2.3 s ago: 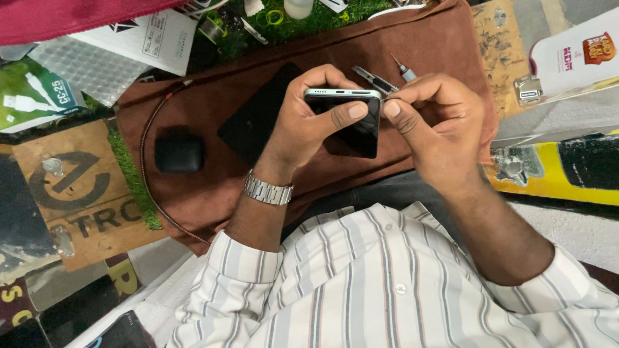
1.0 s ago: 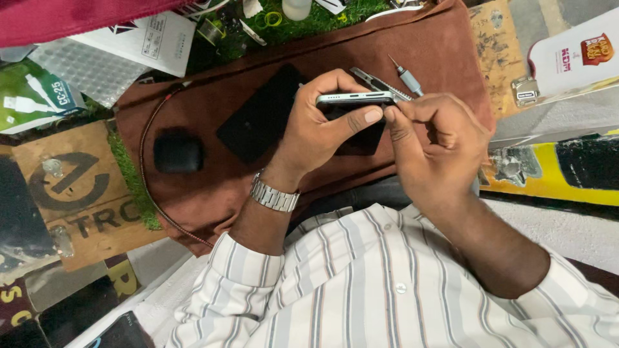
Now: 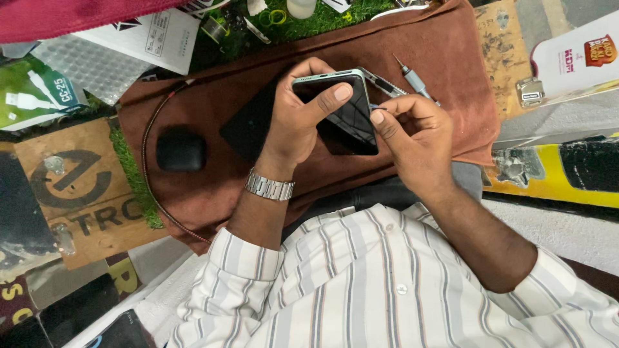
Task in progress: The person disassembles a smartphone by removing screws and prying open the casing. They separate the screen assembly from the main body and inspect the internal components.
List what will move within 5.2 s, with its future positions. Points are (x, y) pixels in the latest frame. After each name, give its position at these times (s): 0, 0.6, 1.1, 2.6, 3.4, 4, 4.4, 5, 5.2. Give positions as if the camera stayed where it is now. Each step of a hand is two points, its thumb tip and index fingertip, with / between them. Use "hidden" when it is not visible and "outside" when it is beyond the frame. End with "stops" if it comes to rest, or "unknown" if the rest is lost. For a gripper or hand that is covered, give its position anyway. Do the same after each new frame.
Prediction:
smartphone body: (340, 113) (344, 112) (344, 123) (325, 106) (332, 106) (339, 116) (327, 102) (334, 110) (345, 115)
mint green phone frame: (340, 110) (344, 109) (344, 119) (325, 104) (332, 104) (339, 113) (327, 100) (334, 108) (345, 112)
thin metal pry tool: (374, 108) (374, 114) (376, 117) (373, 126) (374, 128) (378, 138) (378, 137) (380, 140) (385, 145)
left hand: (343, 89)/(339, 87) (356, 96)/(342, 94) (349, 111)/(334, 104) (310, 76)/(318, 66) (330, 80)/(332, 74) (335, 96)/(335, 85) (311, 79)/(322, 67) (321, 92)/(325, 83) (341, 100)/(345, 84)
right hand: (376, 115)/(378, 117) (371, 118)/(384, 123) (377, 128)/(382, 125) (373, 134)/(372, 130) (376, 133)/(383, 136) (380, 144)/(380, 141) (380, 144)/(384, 139) (383, 146)/(383, 144) (387, 152)/(386, 149)

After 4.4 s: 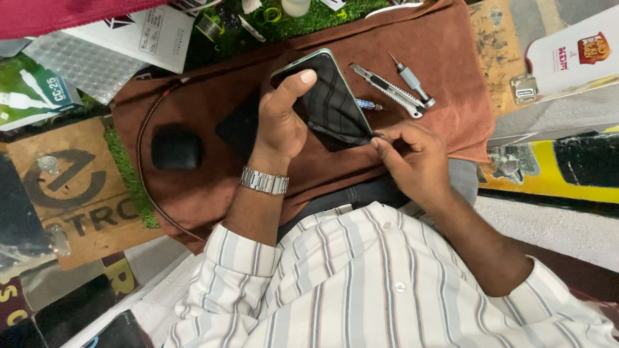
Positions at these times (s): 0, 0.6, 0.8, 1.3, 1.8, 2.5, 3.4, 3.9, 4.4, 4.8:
smartphone body: (323, 101) (330, 108) (341, 113) (363, 109) (387, 115) (386, 110) (395, 127) (400, 132) (395, 160) (394, 134)
mint green phone frame: (323, 99) (330, 106) (341, 110) (367, 104) (388, 106) (388, 101) (396, 116) (401, 122) (399, 157) (396, 125)
thin metal pry tool: (374, 135) (377, 137) (382, 143) (433, 99) (413, 95) (407, 99) (414, 111) (416, 115) (426, 119) (433, 121)
left hand: (306, 77)/(318, 66) (317, 90)/(321, 81) (336, 98)/(341, 82) (360, 117)/(367, 87) (382, 131)/(392, 98) (387, 127)/(394, 99) (389, 146)/(405, 110) (390, 151)/(406, 110) (399, 170)/(402, 158) (399, 151)/(391, 122)
right hand: (376, 142)/(380, 137) (379, 143)/(380, 142) (383, 150)/(382, 147) (438, 110)/(435, 99) (417, 93)/(418, 90) (410, 107)/(413, 100) (417, 111)/(424, 112) (423, 119)/(426, 117) (406, 123)/(412, 128) (443, 123)/(441, 124)

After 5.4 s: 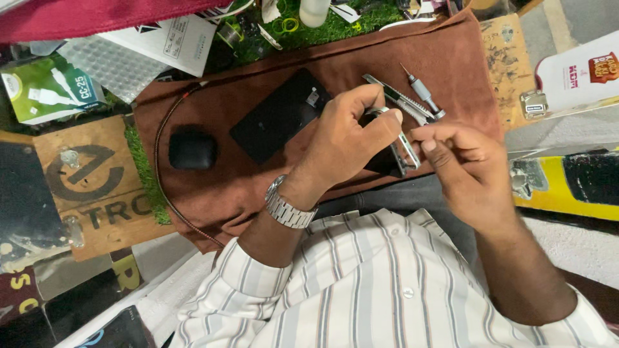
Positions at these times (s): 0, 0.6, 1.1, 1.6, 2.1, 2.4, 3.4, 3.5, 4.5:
smartphone body: (389, 148) (398, 159) (400, 164) (390, 129) (386, 110) (388, 116) (397, 123) (404, 133) (388, 147)
mint green phone frame: (400, 145) (408, 153) (414, 157) (400, 112) (400, 107) (408, 114) (407, 126) (411, 136) (392, 151)
left hand: (400, 112)/(383, 124) (420, 134)/(397, 128) (436, 141)/(410, 77) (382, 100)/(381, 73) (409, 145)/(364, 42) (414, 155)/(375, 53) (402, 174)/(386, 59) (398, 186)/(400, 72) (369, 187)/(388, 97)
right hand: (428, 143)/(415, 133) (418, 160)/(402, 152) (424, 156)/(415, 151) (409, 183)/(411, 174) (402, 183)/(404, 133) (407, 183)/(406, 126) (429, 161)/(426, 119) (447, 149)/(437, 112) (436, 143)/(424, 125)

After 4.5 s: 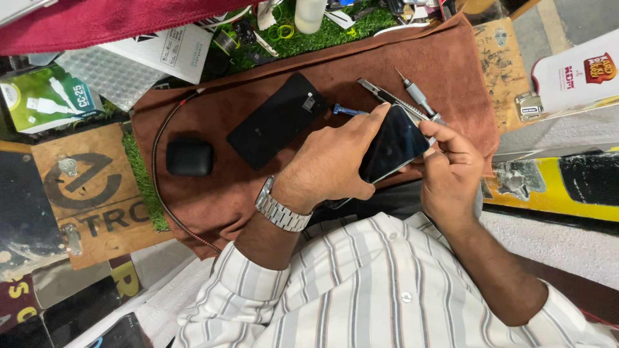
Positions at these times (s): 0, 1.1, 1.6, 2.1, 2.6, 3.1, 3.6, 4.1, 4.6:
smartphone body: (385, 151) (390, 181) (373, 128) (369, 124) (357, 129) (338, 123) (336, 132) (338, 120) (361, 123)
mint green phone frame: (389, 155) (394, 185) (387, 125) (388, 127) (388, 128) (428, 106) (420, 119) (395, 101) (398, 94)
thin metal pry tool: hidden hidden (400, 140) (414, 143) (415, 146) (411, 149) (408, 153) (384, 178) hidden
black motherboard cover: hidden hidden hidden hidden hidden (341, 90) (348, 97) (335, 79) (354, 85)
left hand: (366, 190)/(383, 101) (381, 218)/(407, 129) (386, 170)/(378, 71) (373, 151)/(377, 75) (371, 155)/(376, 78) (344, 135)/(357, 74) (329, 108)/(370, 88) (315, 82)/(363, 60) (343, 97)/(374, 70)
right hand: (432, 146)/(421, 128) (414, 139)/(392, 140) (376, 193)/(390, 118) (374, 180)/(404, 122) (388, 188)/(403, 124) (422, 169)/(427, 120) (428, 155)/(399, 134) (401, 161)/(369, 165) (390, 160)/(362, 169)

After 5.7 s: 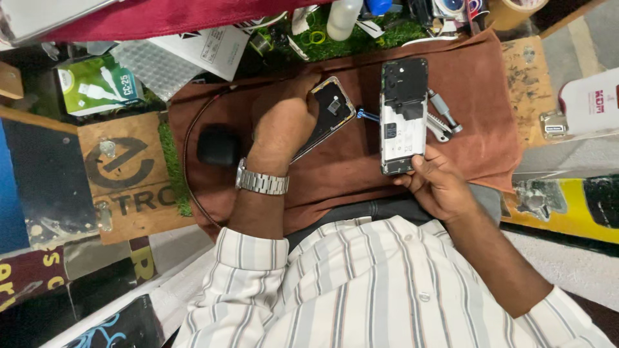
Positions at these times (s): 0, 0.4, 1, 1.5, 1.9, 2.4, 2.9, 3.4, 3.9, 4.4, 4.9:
smartphone body: (403, 117) (381, 129) (370, 132) (375, 137) (374, 142) (376, 142) (373, 142) (376, 129) (374, 109) (361, 104) (368, 116)
thin metal pry tool: hidden hidden hidden hidden hidden hidden hidden hidden hidden (426, 138) (456, 116)
black motherboard cover: (404, 81) (378, 97) (286, 95) (283, 134) stops
left hand: (316, 92)/(317, 70) (385, 134)/(384, 86) (297, 94)/(286, 81) (367, 120)/(366, 108) (369, 120)/(368, 114) (368, 120)/(364, 118) (367, 121)/(364, 116) (370, 98)/(353, 72) (365, 98)/(376, 108) (313, 75)/(384, 70) (365, 106)/(391, 100)
right hand: (418, 156)/(403, 148) (401, 162)/(387, 155) (399, 163)/(385, 160) (394, 169)/(381, 165) (389, 175)/(377, 166) (389, 175)/(377, 166) (389, 175)/(377, 166) (399, 166)/(383, 159) (410, 155)/(390, 151) (426, 149)/(435, 137) (461, 123)/(466, 113)

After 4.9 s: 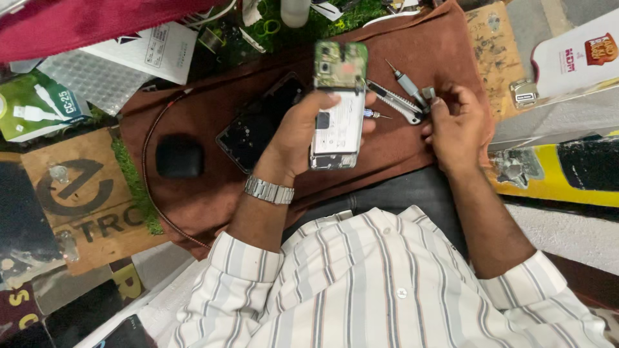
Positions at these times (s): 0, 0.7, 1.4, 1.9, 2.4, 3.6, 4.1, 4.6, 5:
smartphone body: (339, 105) (348, 125) (333, 143) (332, 154) (333, 156) (331, 144) (327, 147) stops
mint green phone frame: (263, 123) (263, 123) (263, 123) (263, 123) (263, 123) (263, 123) (257, 108) (263, 104) (262, 104)
grey precision screwdriver: (409, 87) (409, 87) (398, 91) (381, 107) (412, 101) (407, 116) (400, 126) (401, 126) (386, 138)
black phone back panel: (266, 119) (266, 119) (266, 119) (266, 119) (266, 119) (266, 119) (268, 102) stops
blue precision screwdriver: (369, 113) (369, 113) (369, 113) (355, 89) stops
left hand: (333, 96)/(361, 85) (338, 109)/(346, 109) (320, 120)/(325, 110) (329, 148)/(321, 136) (321, 180)/(322, 135) (311, 141)/(294, 125) (278, 136)/(257, 128) (275, 126)/(251, 80) (280, 126)/(245, 67)
right hand: (435, 101)/(439, 90) (389, 119)/(403, 97) (402, 115)/(396, 103) (393, 123)/(387, 117) (425, 101)/(432, 93) (399, 123)/(448, 93) (391, 133)/(432, 99) (392, 135)/(433, 101) (376, 144)/(400, 127)

